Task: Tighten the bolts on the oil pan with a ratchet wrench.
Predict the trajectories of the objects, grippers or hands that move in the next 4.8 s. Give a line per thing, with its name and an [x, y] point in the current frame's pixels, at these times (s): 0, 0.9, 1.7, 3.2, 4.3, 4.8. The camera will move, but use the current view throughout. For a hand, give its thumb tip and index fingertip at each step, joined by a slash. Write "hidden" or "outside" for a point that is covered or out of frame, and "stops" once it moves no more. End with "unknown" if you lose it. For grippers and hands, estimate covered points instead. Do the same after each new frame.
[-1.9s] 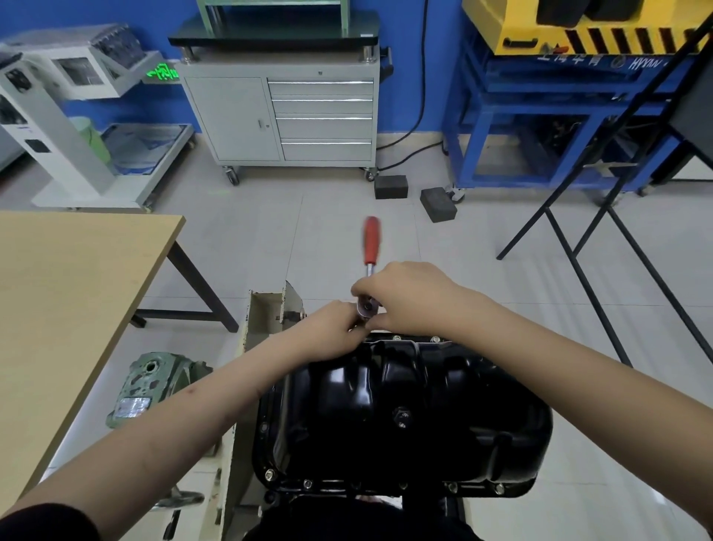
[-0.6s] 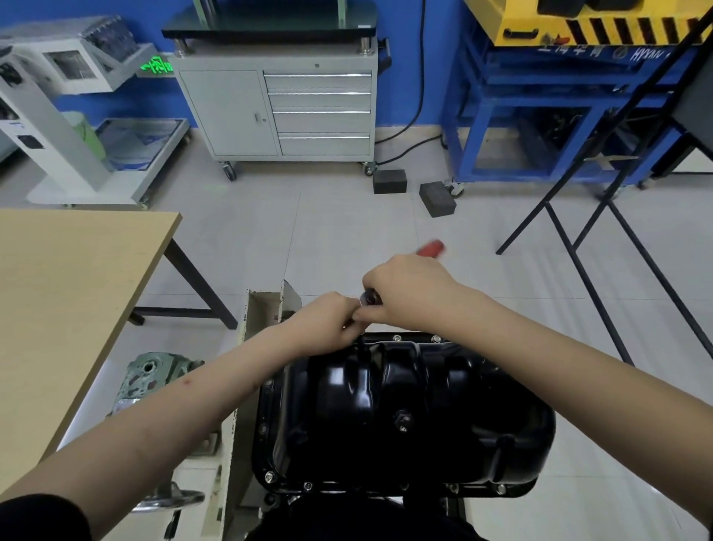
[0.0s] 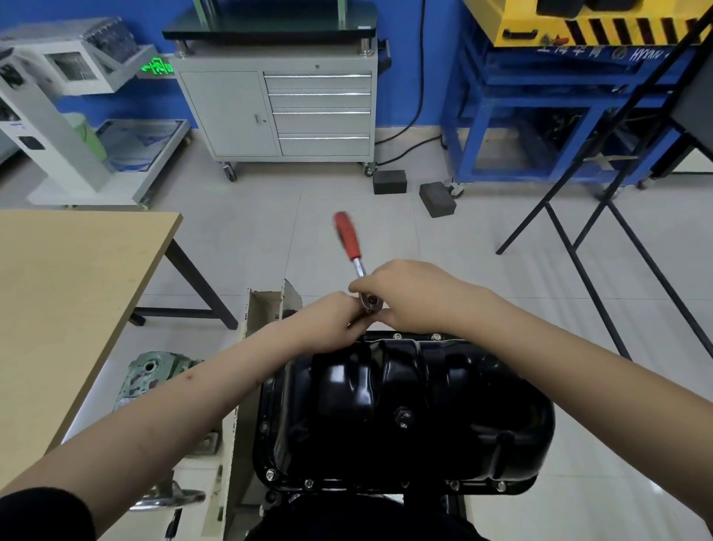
red-handled ratchet wrench: [358, 263] [406, 282] [372, 265] [375, 266] [408, 289] [368, 266]
left hand: [370, 311]/[359, 324] [361, 311]/[349, 325] [364, 317]/[353, 326] [372, 317]/[359, 329] [357, 315]/[346, 329] [371, 317]/[348, 331]
right hand: [369, 303]/[355, 291] [356, 298]/[367, 287] [353, 305]/[358, 290] [363, 313]/[364, 295] [344, 309]/[365, 294] [353, 310]/[357, 293]

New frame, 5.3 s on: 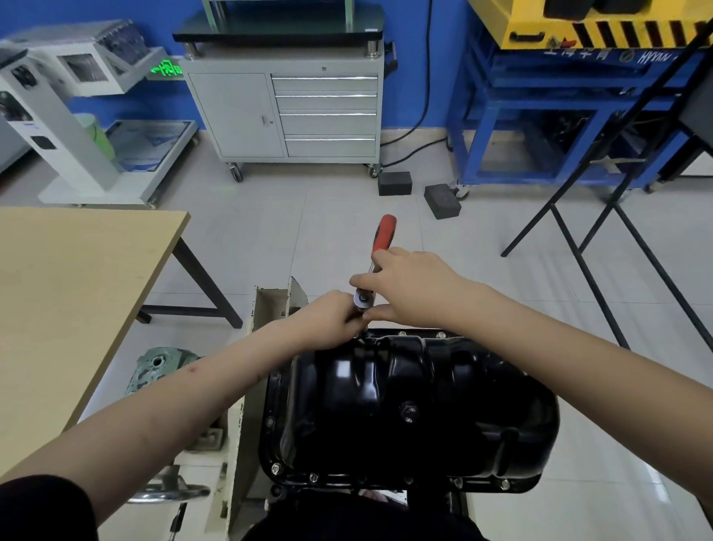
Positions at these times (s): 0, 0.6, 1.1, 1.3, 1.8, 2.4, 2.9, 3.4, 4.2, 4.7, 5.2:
red-handled ratchet wrench: [375, 262] [360, 262] [367, 263] [364, 257] [421, 233] [437, 262] [400, 255] [398, 261] [445, 265] [425, 259] [414, 259]
left hand: [365, 313]/[351, 325] [362, 319]/[365, 331] [352, 319]/[360, 328] [357, 319]/[348, 327] [409, 299]/[414, 305] [410, 312]/[395, 324] [418, 312]/[408, 319] [421, 309]/[410, 317] [413, 308]/[401, 322] [415, 310]/[406, 322] [423, 310]/[408, 322]
right hand: [356, 307]/[349, 277] [352, 327]/[362, 290] [348, 316]/[364, 295] [353, 305]/[366, 288] [396, 272]/[414, 261] [397, 305]/[423, 291] [412, 302]/[400, 282] [418, 304]/[406, 290] [411, 292]/[416, 283] [414, 303]/[409, 286] [424, 301]/[411, 289]

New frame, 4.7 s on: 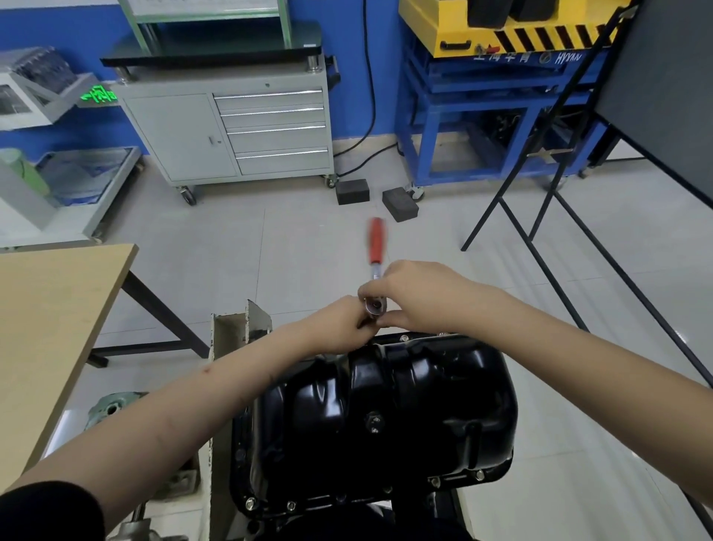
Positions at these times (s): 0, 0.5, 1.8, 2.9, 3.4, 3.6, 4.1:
red-handled ratchet wrench: [375, 267] [365, 268] [411, 303] [381, 266] [414, 303] [392, 271] [411, 303]
right hand: [368, 312]/[363, 295] [377, 309]/[365, 298] [359, 309]/[379, 296] [372, 294]/[365, 292] [362, 306]/[376, 290] [374, 295]/[367, 294] [360, 306]/[373, 287]

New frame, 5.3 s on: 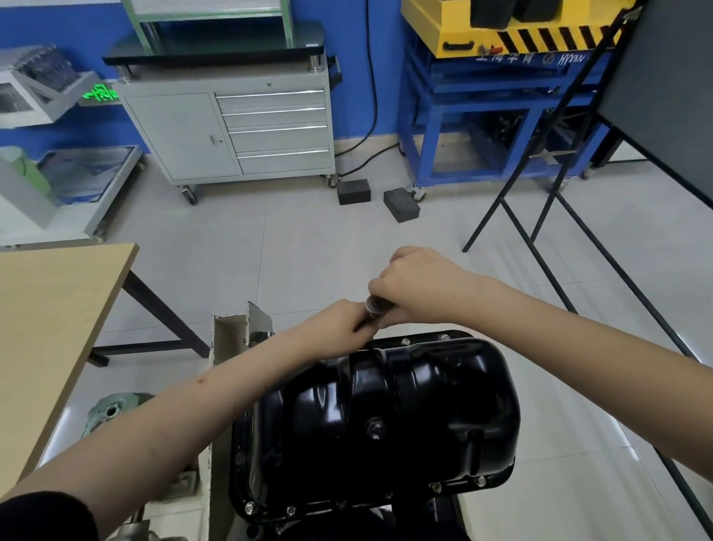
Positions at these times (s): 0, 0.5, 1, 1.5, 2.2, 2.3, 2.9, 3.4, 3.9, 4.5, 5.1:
red-handled ratchet wrench: [418, 297] [422, 326] [426, 321] [395, 276] [417, 331] [409, 285] [403, 280] [422, 317] [417, 307] [392, 275] [421, 319]
left hand: [379, 317]/[360, 330] [374, 315]/[361, 331] [380, 312]/[364, 332] [380, 314]/[373, 332] [378, 314]/[368, 333] [377, 316]/[381, 329] [383, 320]/[377, 334] [376, 321]/[361, 335] [384, 319]/[364, 334] [382, 321]/[375, 331] [369, 327]/[369, 336]
right hand: [365, 312]/[373, 296] [358, 313]/[375, 288] [363, 307]/[376, 292] [368, 300]/[357, 293] [364, 309]/[380, 288] [370, 298]/[368, 290] [370, 298]/[373, 293] [366, 314]/[382, 297] [366, 308]/[372, 288] [368, 300]/[367, 292] [356, 317]/[375, 296]

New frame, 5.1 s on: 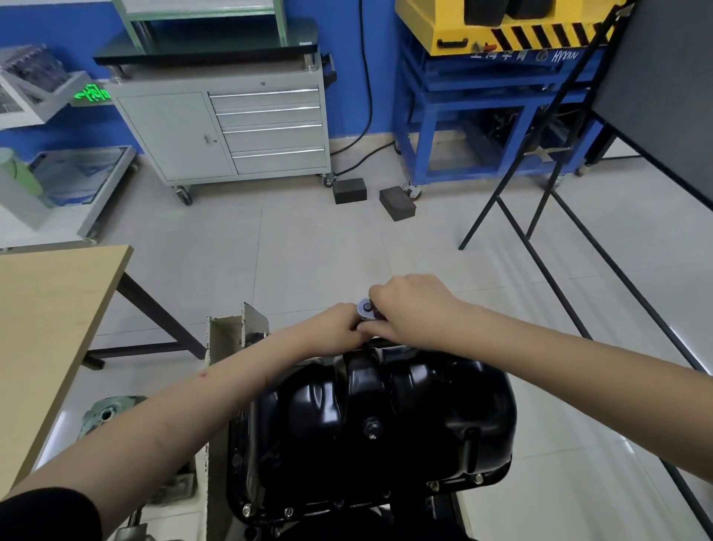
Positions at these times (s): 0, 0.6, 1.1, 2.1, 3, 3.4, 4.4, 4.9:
red-handled ratchet wrench: [417, 318] [423, 307] [404, 284] [457, 263] [471, 293] [478, 347] [433, 266] [467, 344]
left hand: [365, 327]/[365, 336] [375, 328]/[365, 338] [380, 329]/[363, 342] [407, 296]/[402, 309] [420, 322]/[404, 332] [418, 328]/[407, 334] [421, 312]/[400, 324] [421, 321]/[396, 329]
right hand: [352, 317]/[370, 296] [354, 322]/[374, 296] [364, 322]/[359, 298] [395, 268]/[435, 272] [411, 307]/[422, 296] [408, 318]/[457, 317] [411, 293]/[402, 286] [400, 312]/[419, 295]

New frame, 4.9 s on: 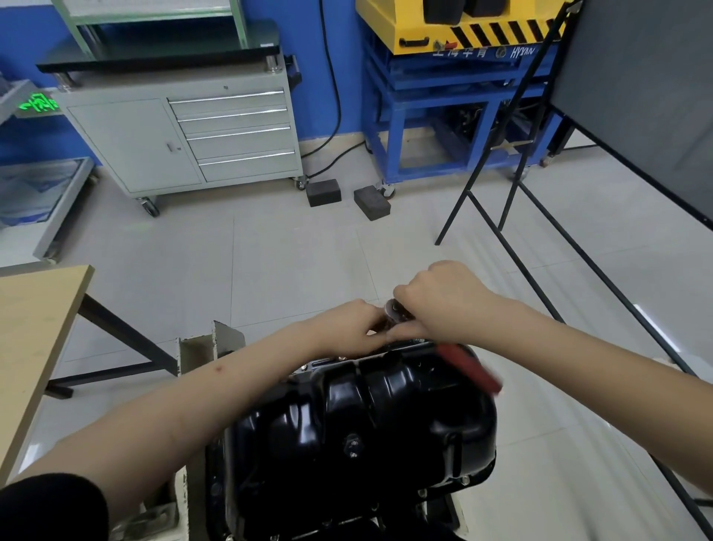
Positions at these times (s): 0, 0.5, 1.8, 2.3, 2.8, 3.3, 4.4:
red-handled ratchet wrench: [443, 348] [443, 311] [441, 292] [414, 278] [440, 310] [443, 324] [442, 330]
left hand: [397, 328]/[372, 337] [399, 323]/[381, 336] [396, 317]/[382, 329] [400, 324]/[382, 341] [397, 323]/[380, 334] [389, 325]/[386, 335] [413, 288]/[397, 311]
right hand: [375, 322]/[393, 303] [387, 311]/[389, 295] [391, 307]/[391, 299] [392, 306]/[383, 300] [385, 318]/[396, 291] [381, 322]/[407, 311] [430, 326]/[466, 350]

